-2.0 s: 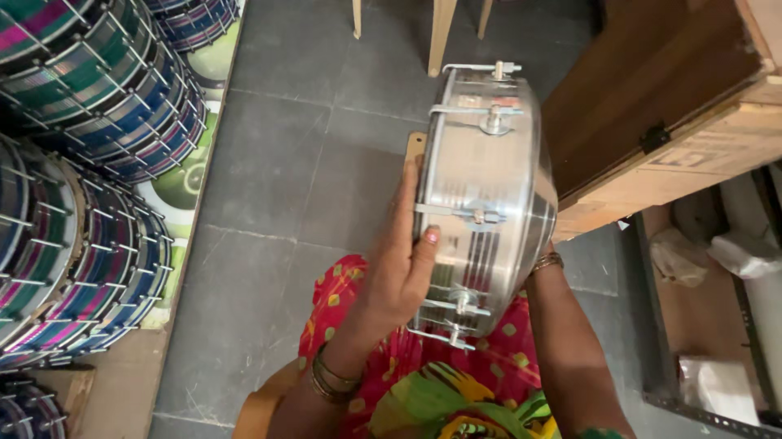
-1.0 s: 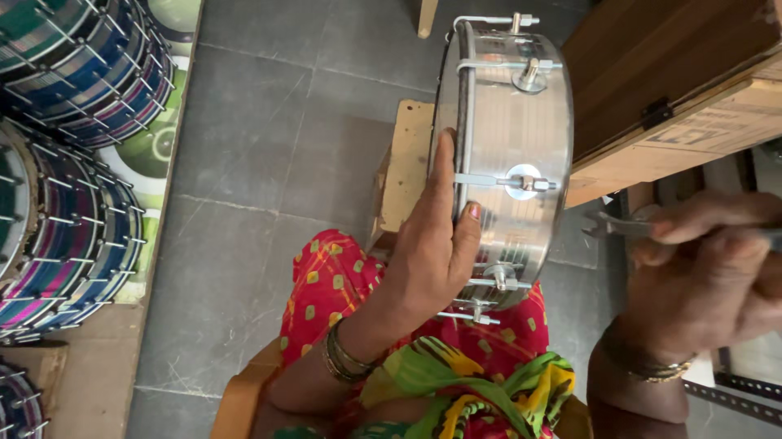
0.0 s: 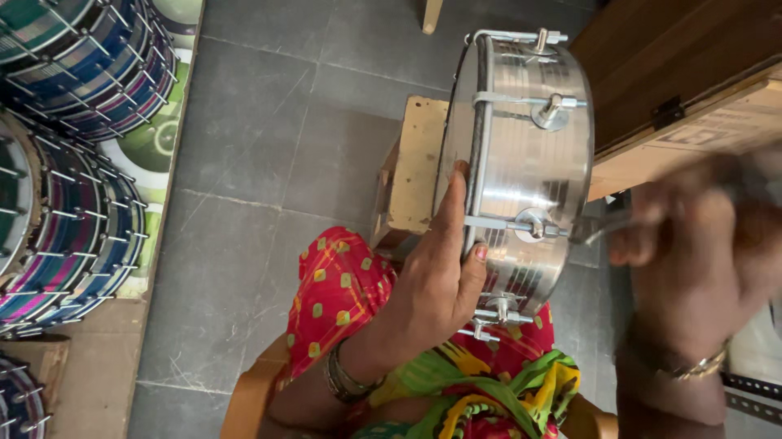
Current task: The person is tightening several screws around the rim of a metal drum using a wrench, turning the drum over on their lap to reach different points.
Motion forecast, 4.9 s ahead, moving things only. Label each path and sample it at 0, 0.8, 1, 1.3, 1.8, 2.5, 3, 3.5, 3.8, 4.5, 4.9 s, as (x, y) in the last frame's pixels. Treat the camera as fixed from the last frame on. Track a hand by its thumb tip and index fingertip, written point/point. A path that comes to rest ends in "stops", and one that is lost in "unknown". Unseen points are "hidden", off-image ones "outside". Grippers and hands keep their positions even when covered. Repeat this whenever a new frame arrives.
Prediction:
silver metal drum: (519, 180) (521, 179) (527, 181) (522, 180) (530, 179) (516, 171) (505, 170) (511, 168) (516, 167) (517, 168) (521, 172)
steel wrench: (654, 213) (639, 301) (604, 288) (612, 177) (611, 181) (570, 372) (567, 307) (645, 306) (604, 233) (599, 239) (623, 335)
left hand: (482, 248)/(452, 175) (480, 249)/(450, 179) (484, 252)/(454, 179) (477, 246)/(446, 175) (480, 245)/(452, 176) (482, 235)/(451, 167) (474, 234)/(443, 168) (470, 244)/(441, 173) (473, 254)/(447, 178) (472, 261)/(447, 187) (471, 268)/(451, 198)
right hand: (686, 185)/(681, 171) (610, 315)/(599, 273) (573, 289)/(589, 277) (640, 160)/(624, 154) (632, 164)/(647, 135) (555, 387)/(546, 368) (577, 313)/(601, 291) (623, 277)/(632, 260) (617, 202)/(613, 195) (614, 237)/(614, 210) (604, 285)/(598, 277)

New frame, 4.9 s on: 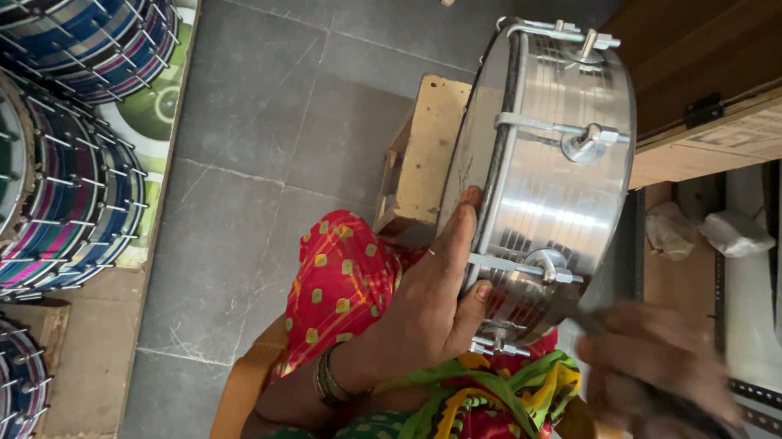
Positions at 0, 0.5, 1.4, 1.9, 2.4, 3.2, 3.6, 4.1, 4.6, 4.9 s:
steel wrench: (641, 376) (653, 336) (630, 240) (625, 337) (655, 368) (627, 336) (667, 318) (621, 234) (622, 333) (628, 223)
right hand: (625, 318)/(618, 308) (624, 327)/(634, 301) (642, 238)/(641, 220) (608, 320)/(592, 286) (685, 355)/(622, 313) (639, 340)/(613, 304) (627, 292)/(651, 239) (630, 212)/(655, 164) (636, 379)/(584, 317) (644, 202)/(659, 158)

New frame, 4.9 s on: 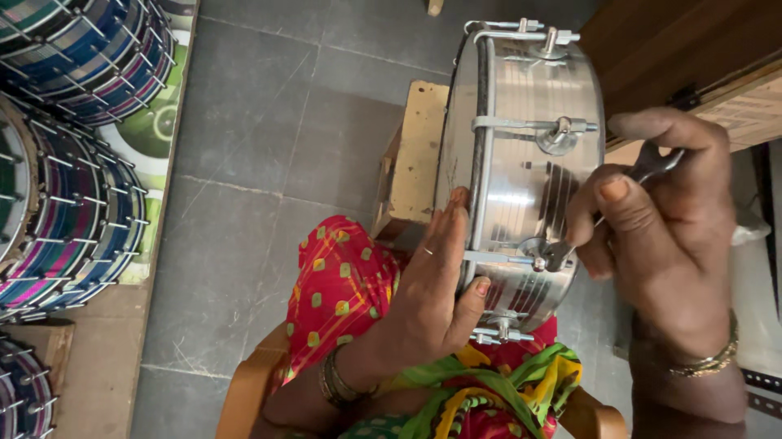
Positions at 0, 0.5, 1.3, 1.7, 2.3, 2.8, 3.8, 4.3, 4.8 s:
steel wrench: (611, 205) (625, 286) (621, 286) (655, 317) (649, 226) (631, 338) (637, 294) (635, 216) (623, 325)
right hand: (624, 183)/(636, 140) (600, 265)/(608, 227) (642, 266)/(624, 225) (666, 324)/(617, 279) (662, 224)/(687, 181) (649, 367)/(579, 314) (661, 328)/(607, 277) (644, 188)/(669, 144) (620, 338)/(578, 302)

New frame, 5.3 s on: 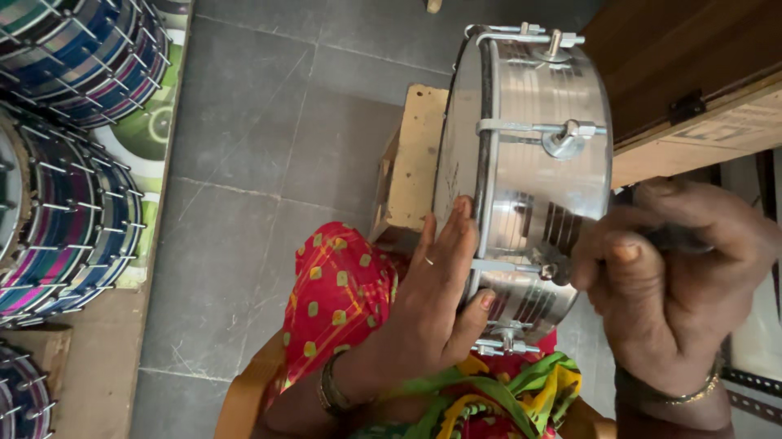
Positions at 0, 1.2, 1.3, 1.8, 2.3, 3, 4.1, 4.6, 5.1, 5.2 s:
silver metal drum: (527, 187) (529, 180) (531, 178) (534, 195) (546, 234) (524, 234) (512, 219) (516, 189) (539, 187) (537, 190)
steel wrench: (629, 250) (641, 340) (646, 325) (643, 234) (645, 313) (616, 152) hidden hidden (715, 299) (685, 297)
left hand: (485, 295)/(468, 221) (492, 290)/(476, 212) (493, 295)/(477, 216) (488, 304)/(472, 230) (511, 260)/(470, 161) (486, 311)/(460, 215) (477, 343)/(452, 268) (473, 275)/(437, 189) (505, 276)/(474, 194) (506, 280)/(475, 199)
right hand: (623, 246)/(668, 200) (612, 339)/(599, 322) (643, 320)/(615, 317) (637, 225)/(679, 162) (643, 318)/(688, 264) (616, 146)/(601, 150) (514, 165)/(514, 172) (603, 128)/(603, 148) (771, 319)/outside (711, 318)/(777, 297)

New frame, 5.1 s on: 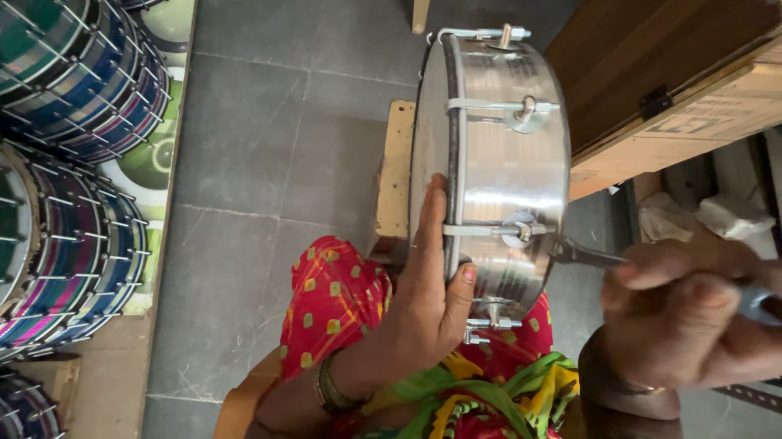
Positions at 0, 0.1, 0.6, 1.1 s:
steel wrench: (660, 273) (631, 273) (589, 192) (613, 253)
left hand: (469, 268)/(433, 192) (471, 271)/(435, 196) (469, 286)/(443, 211) (465, 281)/(440, 209)
right hand: (709, 288)/(737, 261) (656, 291)/(708, 265) (640, 149)/(622, 140) (633, 239)/(642, 221)

